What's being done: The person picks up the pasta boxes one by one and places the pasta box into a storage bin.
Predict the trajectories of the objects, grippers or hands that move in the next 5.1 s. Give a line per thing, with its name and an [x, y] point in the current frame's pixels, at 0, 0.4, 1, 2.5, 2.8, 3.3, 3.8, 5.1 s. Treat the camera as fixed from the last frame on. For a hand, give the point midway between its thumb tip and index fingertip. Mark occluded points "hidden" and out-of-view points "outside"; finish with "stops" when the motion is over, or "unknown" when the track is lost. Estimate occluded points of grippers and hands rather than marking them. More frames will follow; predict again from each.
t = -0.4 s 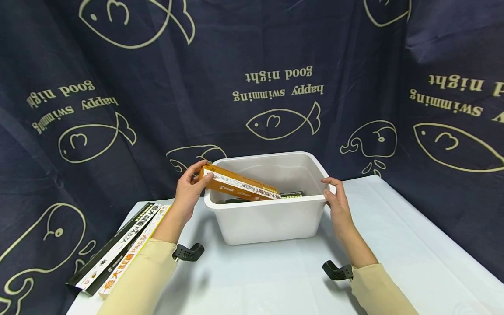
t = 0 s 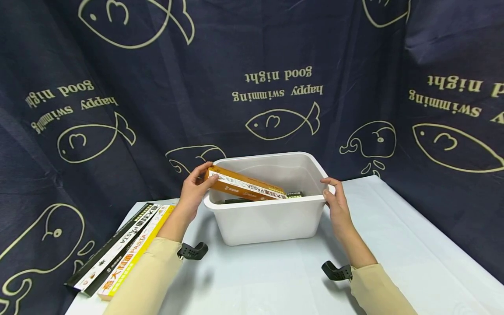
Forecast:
orange-brown pasta box: [246, 186] [250, 186] [257, 190] [263, 197] stops
left hand: [214, 170] [217, 170] [220, 174] [215, 175] [212, 177] [208, 184] [194, 192] [155, 228]

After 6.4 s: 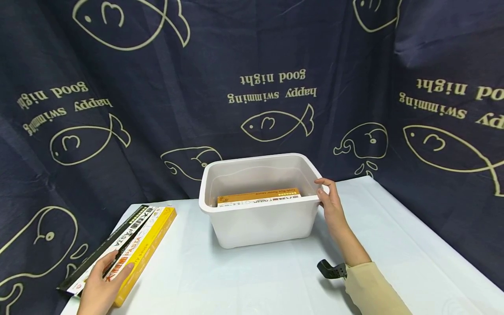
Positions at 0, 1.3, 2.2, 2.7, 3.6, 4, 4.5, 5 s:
yellow pasta box: [140, 252] [139, 249] [136, 249] [134, 248] [131, 248] [131, 248] [134, 245] [135, 239]
left hand: [121, 258] [119, 276] [118, 271] [109, 267] [94, 269] [95, 271] [97, 269] [97, 262]

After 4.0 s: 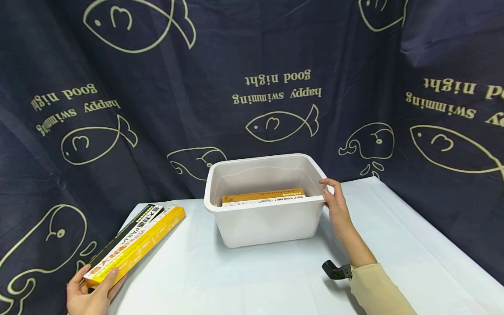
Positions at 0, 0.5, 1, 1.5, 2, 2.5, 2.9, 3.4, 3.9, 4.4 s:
yellow pasta box: [138, 245] [139, 243] [141, 237] [151, 223] [152, 210] [159, 197] [178, 189] [192, 183] [204, 181] [213, 179]
left hand: [103, 268] [105, 266] [105, 259] [111, 247] [115, 234] [121, 222] [138, 210] [153, 200] [165, 193] [174, 185]

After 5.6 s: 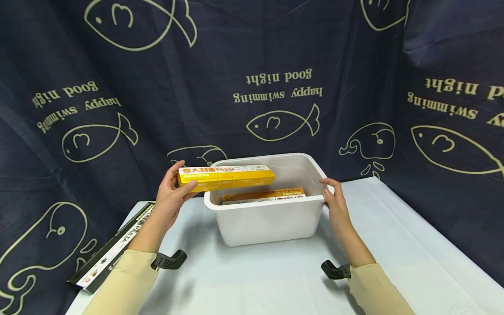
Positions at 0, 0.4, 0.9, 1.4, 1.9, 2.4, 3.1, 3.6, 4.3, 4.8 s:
yellow pasta box: [227, 177] [232, 180] [236, 182] [240, 182] [249, 181] [257, 181] [264, 192] stops
left hand: [191, 172] [199, 169] [202, 169] [204, 171] [212, 170] [219, 172] [221, 173] [219, 173] [216, 174] [212, 177]

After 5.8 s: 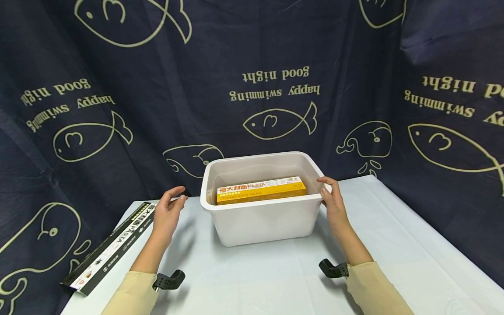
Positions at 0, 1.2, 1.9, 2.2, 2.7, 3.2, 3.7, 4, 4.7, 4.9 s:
left hand: [183, 192] [152, 214] [134, 225] [128, 229] [113, 235] [98, 244] [90, 252] [90, 258] [96, 263] [97, 265]

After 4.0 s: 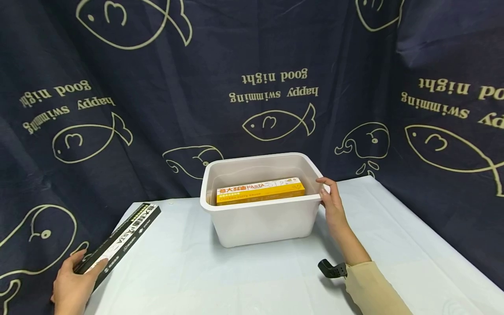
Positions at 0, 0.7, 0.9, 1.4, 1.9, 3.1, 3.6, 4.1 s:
left hand: [89, 259] [95, 264] [96, 266] [94, 267] [91, 260] [81, 259] stops

